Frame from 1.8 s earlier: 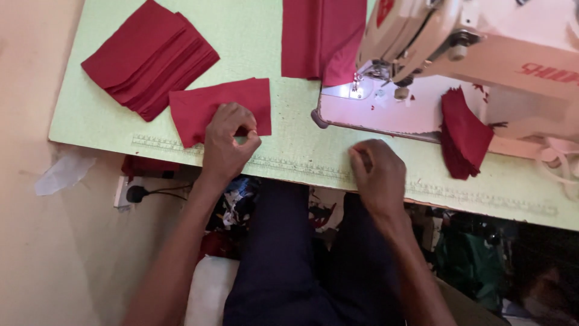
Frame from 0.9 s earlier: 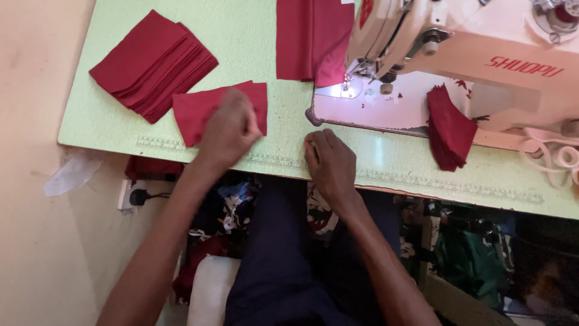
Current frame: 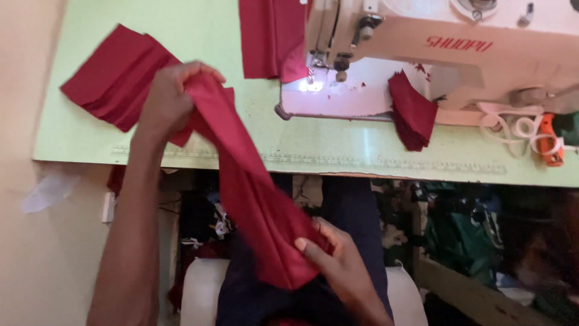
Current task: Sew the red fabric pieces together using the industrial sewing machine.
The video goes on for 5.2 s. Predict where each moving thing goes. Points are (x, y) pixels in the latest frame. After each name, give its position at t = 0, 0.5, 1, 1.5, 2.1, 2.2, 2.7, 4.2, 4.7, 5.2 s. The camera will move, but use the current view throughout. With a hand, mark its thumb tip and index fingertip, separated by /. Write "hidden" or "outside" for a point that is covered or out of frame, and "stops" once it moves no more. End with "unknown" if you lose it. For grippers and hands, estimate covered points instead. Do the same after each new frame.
long red fabric panel: (253, 190) (284, 164) (291, 155) (292, 147) (296, 155) (295, 157) (297, 157) (292, 150) (282, 149) (284, 142)
small red diamond fabric piece: hidden hidden (429, 118) (379, 149) (324, 101) (325, 102) (323, 104) (317, 92) (303, 86) (307, 77)
left hand: (205, 93)/(227, 83) (313, 126)/(316, 104) (324, 133)/(323, 112) (384, 139)/(387, 141) (324, 92)/(322, 92) (323, 93)/(322, 92) (327, 89)/(328, 84) (332, 116)/(332, 92) (320, 111)/(325, 92) (321, 118)/(324, 106)
right hand: (297, 240)/(291, 230) (367, 199)/(370, 200) (424, 130)/(430, 128) (395, 157)/(398, 151) (337, 132)/(332, 137) (336, 131)/(331, 138) (335, 132)/(334, 128) (356, 100)/(350, 87) (509, 137)/(512, 126) (433, 131)/(428, 123)

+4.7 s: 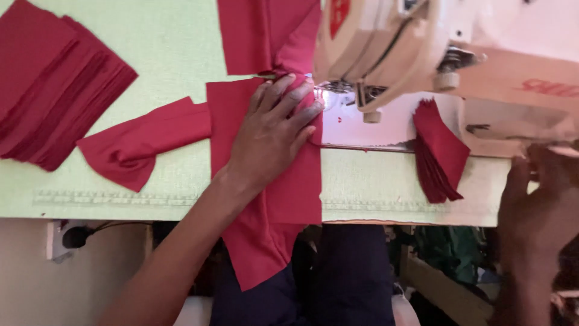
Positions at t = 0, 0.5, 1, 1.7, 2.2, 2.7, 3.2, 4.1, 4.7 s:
long red fabric panel: (267, 174) (270, 165) (274, 117) (279, 111) (285, 105) (287, 103) (281, 105) (287, 76) (294, 69)
small red diamond fabric piece: (294, 100) (298, 88) (305, 35) (308, 18) (308, 18) (308, 18) (308, 18) hidden hidden
small white label: hidden hidden hidden hidden (352, 127) (337, 108) (329, 110) (326, 52) (326, 52)
left hand: (313, 126)/(320, 103) (314, 134)/(318, 121) (317, 93)/(320, 88) (313, 131)/(317, 118) (342, 126)/(340, 127) (321, 123)/(321, 122) (320, 135)/(329, 119) (314, 75)/(315, 45) (409, 175)/(411, 161)
right hand: (523, 161)/(528, 150) (447, 162)/(443, 154) (315, 205)/(309, 187) (360, 111)/(373, 100) (356, 129)/(351, 125) (344, 112)/(344, 113) (344, 111)/(350, 115) (341, 180)/(340, 168) (446, 144)/(454, 146)

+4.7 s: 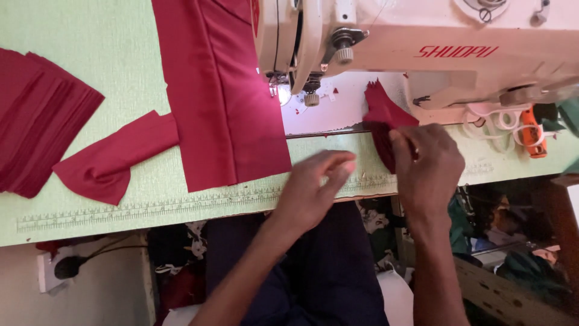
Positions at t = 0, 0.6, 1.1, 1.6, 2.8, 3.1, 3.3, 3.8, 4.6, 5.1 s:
long red fabric panel: (224, 86) (224, 86) (218, 91) (219, 88) (211, 68) (208, 69) (203, 60) (193, 56) (199, 27) (199, 27)
long red fabric panel: (116, 156) (116, 156) (116, 156) (116, 156) (116, 156) (116, 156) (116, 156) (116, 156) (84, 167) (195, 215)
small red diamond fabric piece: (385, 127) (272, 178) (261, 127) (266, 132) (251, 118) (249, 110) (245, 104) (225, 74) (238, 93) (238, 93)
left hand: (352, 167)/(355, 153) (270, 139)/(276, 132) (274, 105)/(269, 88) (277, 108)/(273, 110) (273, 120)/(270, 98) (262, 149)/(270, 138) (259, 136)/(263, 131) (236, 102)/(247, 101) (166, 147)/(162, 135) (181, 164)/(187, 158)
right hand: (387, 133)/(394, 133) (287, 183)/(285, 183) (290, 148)/(289, 157) (291, 153)/(285, 149) (292, 114)/(284, 101) (280, 130)/(272, 123) (289, 133)/(280, 120) (450, 133)/(445, 127) (294, 161)/(292, 159) (237, 185)/(247, 155)

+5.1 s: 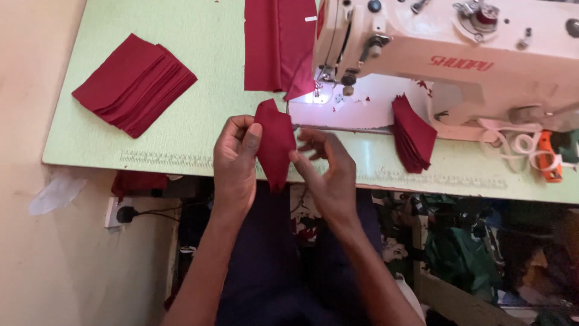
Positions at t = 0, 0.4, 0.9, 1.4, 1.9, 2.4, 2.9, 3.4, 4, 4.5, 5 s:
long red fabric panel: (274, 143) (296, 199) (311, 220) (287, 188) (315, 212) (285, 242) (280, 212) (303, 193) (305, 171) (303, 155) (303, 155)
small red diamond fabric piece: hidden hidden hidden hidden hidden hidden hidden hidden (433, 133) (391, 145) (431, 146)
left hand: (256, 126)/(257, 126) (278, 158)/(276, 159) (308, 174)/(309, 173) (248, 171)/(256, 165) (318, 188)/(306, 171) (289, 196)/(293, 188) (301, 116)/(296, 115) (329, 156)/(328, 127) (333, 144)/(329, 124) (393, 155)/(392, 143) (385, 158)/(381, 146)
right hand: (293, 152)/(304, 131) (306, 174)/(311, 171) (317, 179)/(318, 178) (354, 159)/(347, 162) (330, 158)/(323, 160) (312, 222)/(304, 218) (287, 269)/(289, 267) (366, 220)/(366, 228) (424, 140)/(433, 139) (412, 151)/(412, 147) (428, 139)/(431, 138)

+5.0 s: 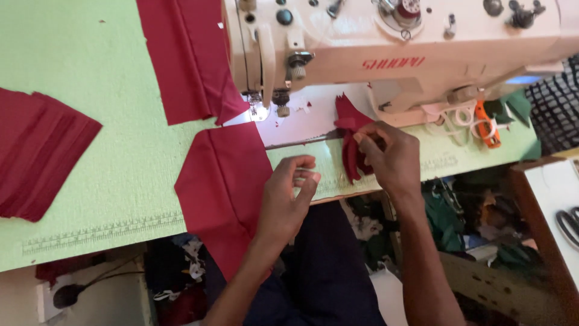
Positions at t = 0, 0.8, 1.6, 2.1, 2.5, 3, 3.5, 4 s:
long red fabric panel: (226, 192) (226, 192) (235, 193) (233, 195) (228, 193) (226, 197) (226, 190) (224, 177)
small red diamond fabric piece: (355, 152) (334, 134) stops
small red diamond fabric piece: hidden (290, 167) (244, 136) (241, 132) (235, 126) (232, 121) (236, 117) (237, 106)
left hand: (316, 173)/(311, 158) (286, 171)/(280, 161) (247, 124)/(244, 111) (264, 143)/(257, 125) (267, 151)/(257, 127) (265, 151)/(258, 121) (265, 147)/(263, 125) (261, 152)/(261, 139)
right hand: (354, 138)/(356, 137) (300, 171)/(302, 163) (271, 161)/(268, 157) (270, 160)/(266, 157) (269, 130)/(258, 118) (328, 114)/(327, 107) (427, 133)/(422, 124) (321, 172)/(317, 158)

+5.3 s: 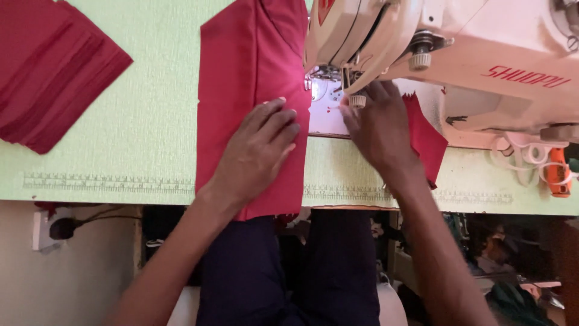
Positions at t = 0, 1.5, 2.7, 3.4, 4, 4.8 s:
long red fabric panel: (253, 109) (265, 104) (268, 71) stops
small red diamond fabric piece: (407, 134) (407, 134) (430, 156) (364, 151) (331, 110) (320, 114)
small white label: hidden (314, 107) hidden hidden (309, 45) (309, 45)
left hand: (295, 141)/(301, 125) (311, 131)/(315, 110) (355, 178)/(359, 177) (329, 127)/(329, 119) (323, 99)/(329, 92) (313, 96)/(317, 75)
right hand: (338, 106)/(349, 112) (322, 105)/(329, 110) (396, 168)/(399, 168) (322, 170)/(321, 168) (320, 145)/(320, 147) (323, 140)/(328, 148)

